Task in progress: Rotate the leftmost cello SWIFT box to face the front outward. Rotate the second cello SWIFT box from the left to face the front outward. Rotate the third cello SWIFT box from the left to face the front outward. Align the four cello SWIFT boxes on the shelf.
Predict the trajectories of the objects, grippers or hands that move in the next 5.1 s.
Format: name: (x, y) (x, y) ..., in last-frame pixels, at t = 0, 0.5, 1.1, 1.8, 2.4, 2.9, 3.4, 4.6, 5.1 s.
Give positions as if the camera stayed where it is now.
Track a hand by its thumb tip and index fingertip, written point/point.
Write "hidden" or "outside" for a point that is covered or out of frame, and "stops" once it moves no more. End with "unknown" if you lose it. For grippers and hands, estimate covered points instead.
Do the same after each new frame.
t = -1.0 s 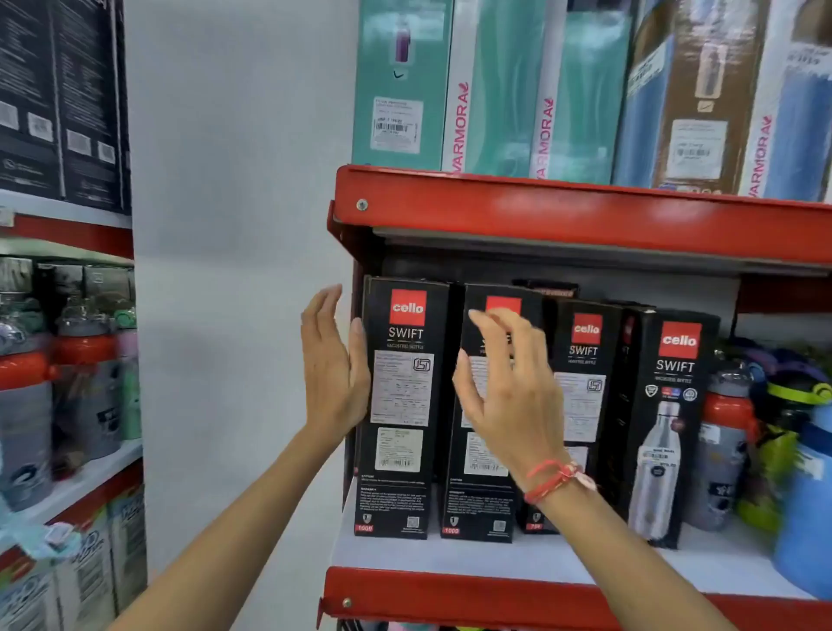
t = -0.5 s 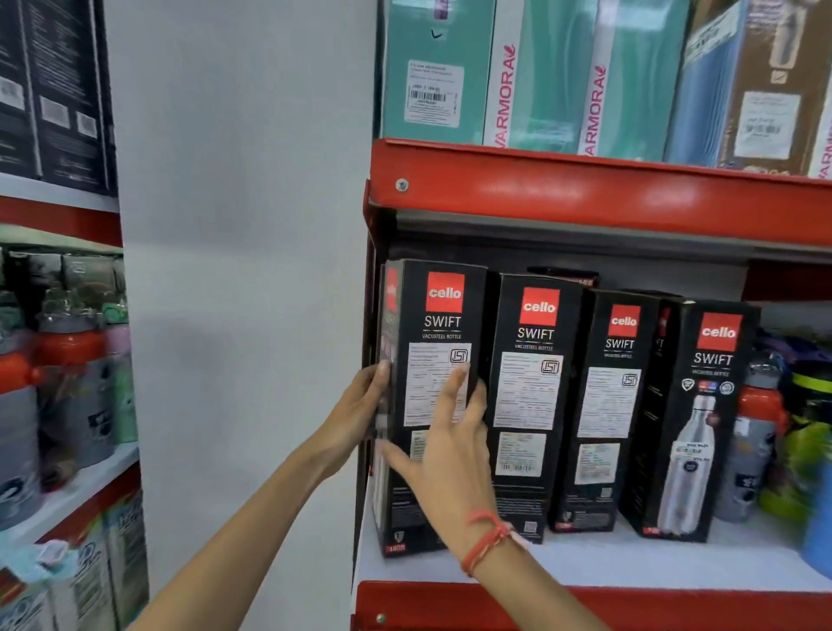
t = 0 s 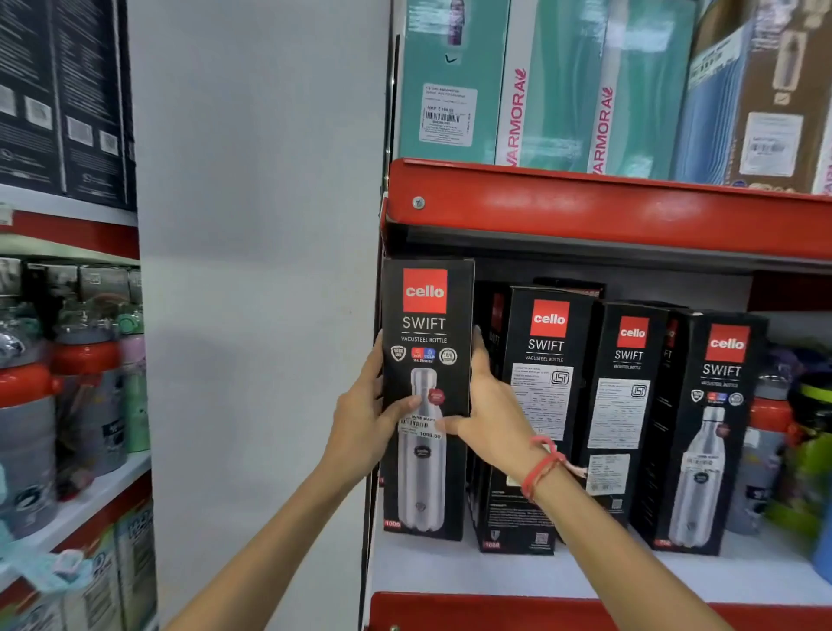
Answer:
black cello SWIFT bottle box: (425, 398) (431, 413) (429, 413) (429, 413) (429, 413) (429, 413) (429, 413) (451, 435) (455, 437)
black cello SWIFT bottle box: (533, 419) (533, 419) (549, 434) (530, 418) stops
black cello SWIFT bottle box: (619, 416) (619, 416) (619, 416) (619, 416) (628, 424) (652, 436) (616, 421) stops
left hand: (417, 397)/(389, 330) (421, 410)/(391, 364) (518, 420)/(494, 374) (510, 425)/(482, 349) (578, 415)/(574, 378) (669, 460)/(607, 369) (604, 440)/(581, 371) (385, 531)/(405, 465) (489, 522)/(488, 478)
right hand: (436, 421)/(480, 323) (478, 391)/(507, 352) (549, 439)/(623, 350) (547, 404)/(571, 324) (586, 431)/(662, 370) (688, 451)/(691, 353) (629, 424)/(647, 348) (476, 530)/(500, 467) (563, 488)/(549, 458)

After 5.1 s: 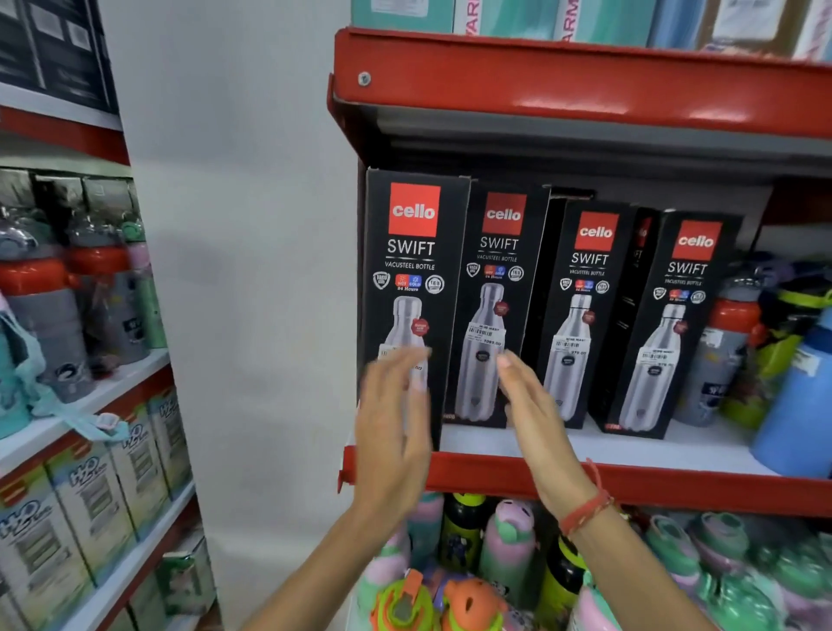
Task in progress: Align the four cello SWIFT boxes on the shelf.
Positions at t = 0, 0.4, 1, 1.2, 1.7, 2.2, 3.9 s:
black cello SWIFT bottle box: (493, 306) (493, 306) (520, 320) stops
black cello SWIFT bottle box: (581, 316) (581, 316) (581, 316) (581, 316) (581, 316) (605, 331) (653, 342)
black cello SWIFT bottle box: (668, 325) (668, 325) (668, 325) (668, 325) (668, 325) (668, 325) (727, 352)
left hand: (424, 376)/(431, 346) (501, 349)/(455, 338) (467, 399)/(460, 370) (468, 387)/(464, 367) (619, 370)/(557, 350) (594, 381)/(557, 369) (766, 394)/(696, 385)
right hand: (500, 359)/(501, 342) (520, 355)/(520, 351) (584, 388)/(545, 391) (590, 382)/(546, 386) (644, 361)/(616, 358) (678, 377)/(622, 376) (820, 404)/(754, 377)

